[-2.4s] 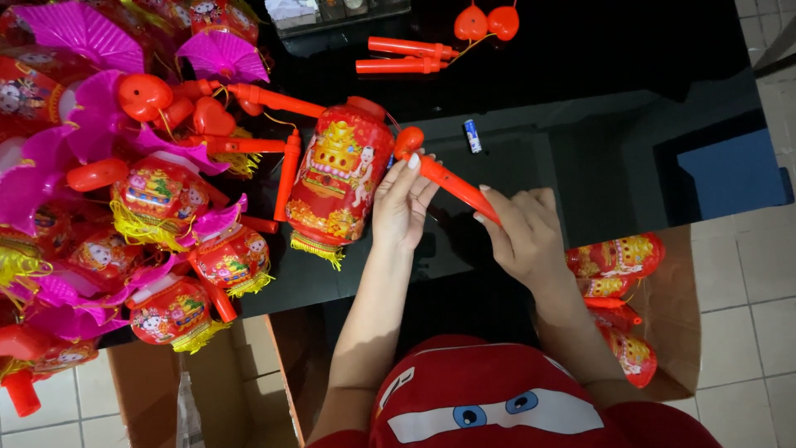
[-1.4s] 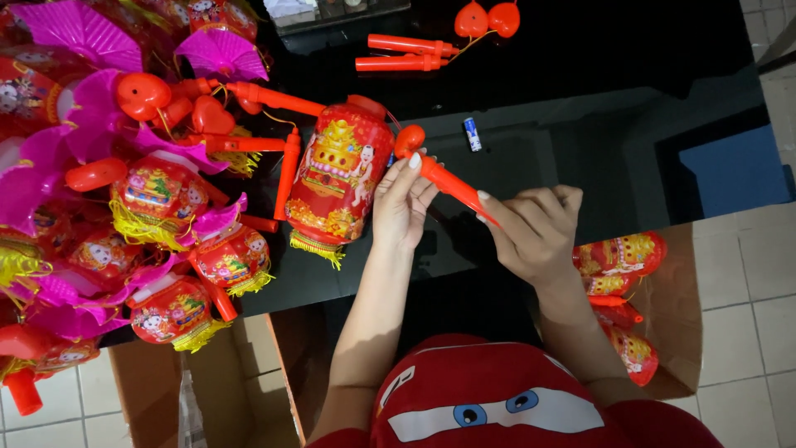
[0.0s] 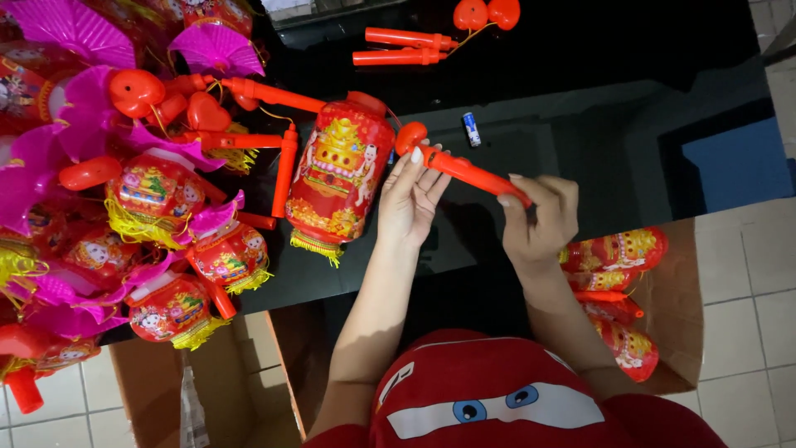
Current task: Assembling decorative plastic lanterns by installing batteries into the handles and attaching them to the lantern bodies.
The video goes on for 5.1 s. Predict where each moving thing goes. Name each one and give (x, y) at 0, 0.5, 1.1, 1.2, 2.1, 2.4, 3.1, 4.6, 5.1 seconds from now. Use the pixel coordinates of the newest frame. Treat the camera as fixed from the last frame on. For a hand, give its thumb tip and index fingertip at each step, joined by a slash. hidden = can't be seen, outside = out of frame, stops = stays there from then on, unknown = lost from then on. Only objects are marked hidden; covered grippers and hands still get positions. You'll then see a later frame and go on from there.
red plastic handle tube: (479, 178) (476, 182) (473, 183) (475, 182) (463, 184) (474, 189) (451, 231) (471, 184) (471, 188)
right hand: (501, 192)/(513, 180) (491, 199)/(502, 191) (494, 198)/(493, 199) (496, 199)/(495, 200) (474, 208)/(485, 202) (483, 216)/(493, 185) (433, 221)/(447, 193) (481, 200)/(495, 192) (480, 203)/(492, 191)

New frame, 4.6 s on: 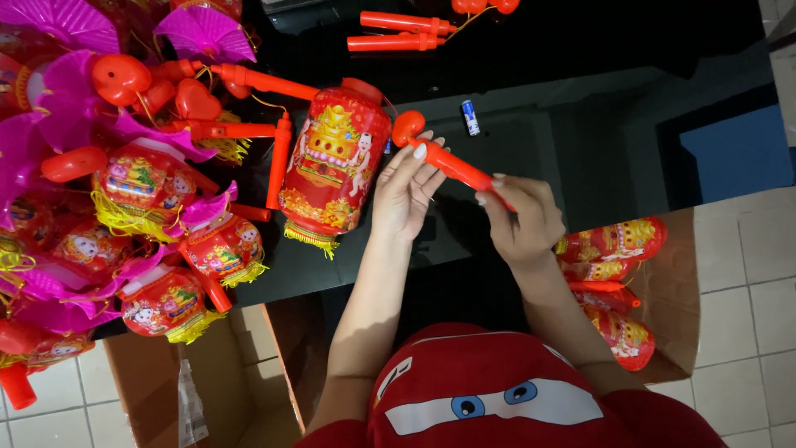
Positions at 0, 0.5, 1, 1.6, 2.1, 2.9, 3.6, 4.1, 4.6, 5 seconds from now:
red cylindrical lantern with yellow tassel: (333, 161) (333, 161) (333, 161) (333, 161) (333, 161) (335, 172) (434, 210) (427, 208) (468, 153) (498, 116)
red plastic handle tube: (470, 175) (470, 179) (473, 177) (474, 181) (465, 177) (464, 199) (607, 195) (495, 168) (531, 152) (581, 161)
left hand: (422, 149)/(428, 134) (425, 151)/(428, 131) (424, 148)/(427, 131) (423, 148)/(426, 130) (428, 154)/(429, 132) (438, 180)/(438, 148) (422, 263)/(381, 159) (405, 259)/(392, 163) (436, 237)/(435, 163) (495, 244)/(479, 166)
right hand: (480, 192)/(495, 184) (479, 195)/(491, 182) (480, 192)/(496, 176) (472, 196)/(489, 180) (491, 181)/(492, 201) (470, 192)/(454, 192) (603, 220)/(561, 205) (486, 201)/(487, 143) (501, 173)/(517, 107) (525, 146)/(558, 85)

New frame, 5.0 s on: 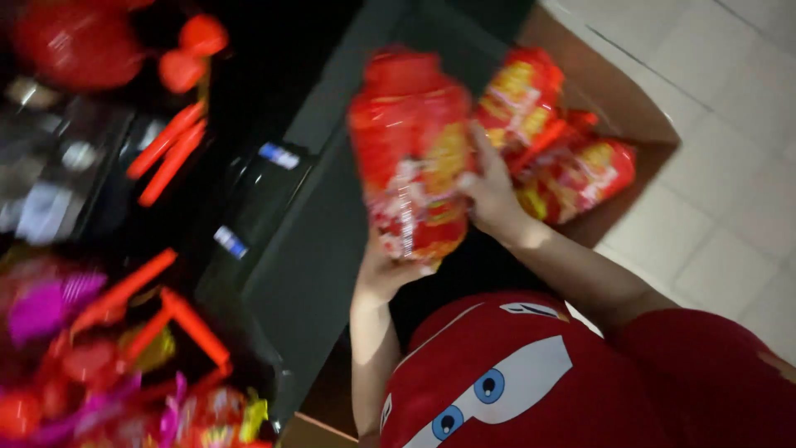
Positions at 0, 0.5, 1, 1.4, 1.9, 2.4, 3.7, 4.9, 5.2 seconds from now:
red cylindrical lantern with yellow tassel: (413, 162) (514, 126) (559, 179) (592, 229) (613, 271) stops
red plastic handle tube: (502, 180) (556, 175) (599, 171) hidden hidden hidden hidden hidden hidden
red cylindrical lantern with yellow tassel: outside outside outside outside outside outside (468, 188) (431, 215) (406, 229)
red plastic handle tube: (172, 164) (172, 164) (172, 164) (172, 164) (172, 164) (172, 164) (463, 277) (471, 244) (473, 239)
left hand: (442, 270)/(414, 205) (519, 167)/(480, 121) (568, 202)/(546, 162) (569, 259)/(578, 218) (417, 136)/(411, 114) (380, 128)/(377, 116) (460, 272)/(404, 170) (338, 266)/(338, 266) (396, 288)/(360, 196)
right hand: (446, 179)/(464, 121) (519, 138)/(557, 129) (570, 183)/(591, 172) (581, 240)/(610, 238) (521, 123)/(539, 95) (409, 8)/(418, 5) (541, 132)/(533, 163) (483, 105)/(491, 134) (440, 121)/(407, 143)

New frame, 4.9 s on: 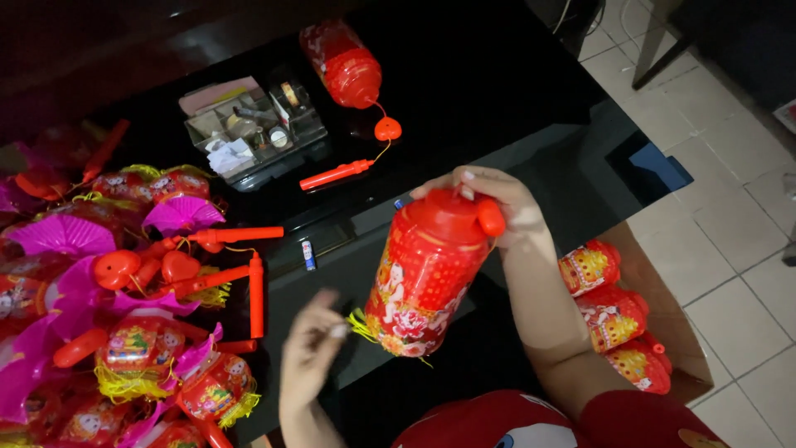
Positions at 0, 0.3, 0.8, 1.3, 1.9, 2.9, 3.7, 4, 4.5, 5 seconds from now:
red cylindrical lantern with yellow tassel: (427, 274) (404, 288) (412, 288) (422, 272) (396, 279) (325, 259) (327, 261) (356, 247) (348, 232) (338, 255)
red plastic handle tube: (465, 299) (466, 293) hidden hidden hidden (442, 254) (434, 230) (421, 231) (426, 237) (428, 233)
left hand: (341, 328)/(341, 327) (398, 346)/(360, 260) (409, 385)/(411, 331) (352, 340)/(359, 331) (400, 325)/(357, 237) (318, 295)/(322, 248) (312, 289)/(324, 245) (326, 288)/(333, 242) (391, 266)/(307, 239) (307, 265)/(331, 269)
right hand: (464, 177)/(473, 200) (427, 192)/(400, 211) (433, 185)/(405, 203) (455, 177)/(464, 198) (415, 194)/(398, 197) (437, 243)/(405, 233) (431, 230)/(405, 212) (417, 239)/(407, 212) (420, 239)/(401, 221) (426, 227)/(403, 224)

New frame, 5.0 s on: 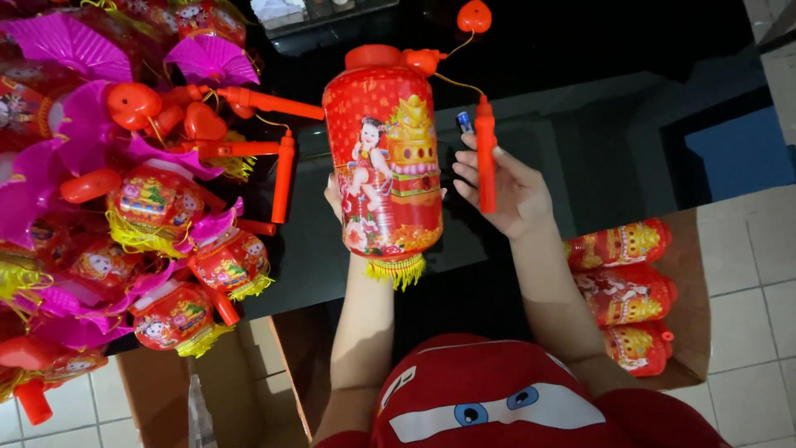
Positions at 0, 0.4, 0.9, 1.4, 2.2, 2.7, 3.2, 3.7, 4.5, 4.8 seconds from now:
red cylindrical lantern with yellow tassel: (384, 158) (429, 138) (408, 147) (449, 139) (452, 240) (453, 170) (467, 139) (421, 177) (370, 177) (344, 200)
red plastic handle tube: (486, 159) (495, 153) (508, 162) (525, 161) (534, 232) (507, 180) (509, 175) (471, 182) (470, 188) (454, 199)
left hand: (354, 160)/(379, 172) (378, 167)/(388, 148) (389, 184)/(392, 148) (398, 176)/(404, 149) (456, 247)/(430, 170) (447, 249)/(402, 143) (464, 255)/(464, 227) (398, 229)/(359, 176) (426, 208)/(395, 164) (437, 182)/(442, 158)
right hand: (496, 151)/(466, 141) (484, 164)/(484, 135) (515, 156)/(488, 124) (488, 193)/(508, 130) (504, 229)/(505, 208) (456, 246)/(482, 150) (471, 196)/(499, 124) (442, 216)/(448, 156) (469, 195)/(453, 160) (458, 207)/(446, 167)

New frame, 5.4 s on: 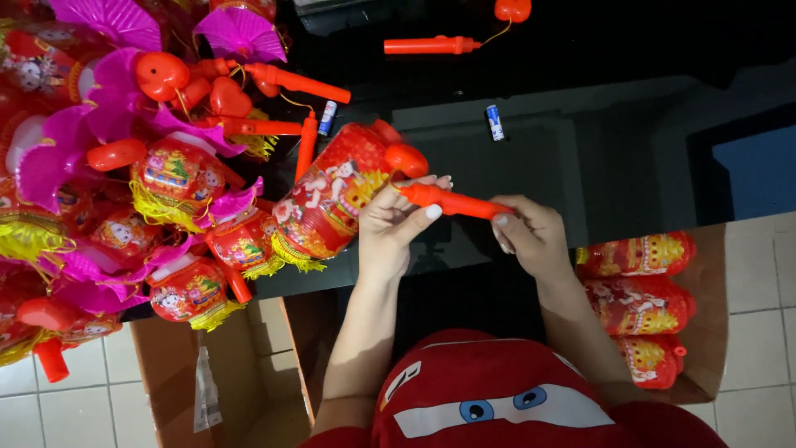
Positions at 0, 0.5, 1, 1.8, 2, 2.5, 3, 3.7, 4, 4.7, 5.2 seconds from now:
red plastic handle tube: (470, 205) (469, 204) (466, 199) (461, 204) (480, 181) (413, 210) (447, 249) (424, 214) (437, 222) (452, 211) (446, 207)
blue and white AA battery: (327, 118) (327, 118) (327, 118) (327, 118) (327, 118) (327, 118) (324, 119) (461, 187) (463, 212) hidden hidden
blue and white AA battery: (495, 122) (495, 122) (495, 122) (495, 122) (495, 122) (495, 122) (495, 122) (495, 122) (495, 122) (492, 118) (483, 188)
left hand: (444, 210)/(432, 174) (434, 211)/(424, 178) (428, 206)/(421, 177) (424, 205)/(415, 176) (382, 187)/(393, 171) (428, 214)/(407, 216) (454, 267)/(438, 262) (438, 229)/(412, 229) (448, 235)/(423, 239) (460, 225)/(437, 224) (459, 219)/(433, 223)
right hand: (497, 217)/(486, 207) (487, 217)/(485, 199) (481, 214)/(487, 193) (473, 213)/(473, 192) (487, 198)/(499, 179) (414, 115)/(415, 109) (340, 110)/(320, 111) (450, 201)/(446, 182) (454, 221)/(444, 211) (487, 129)/(487, 98) (485, 192)/(508, 169)

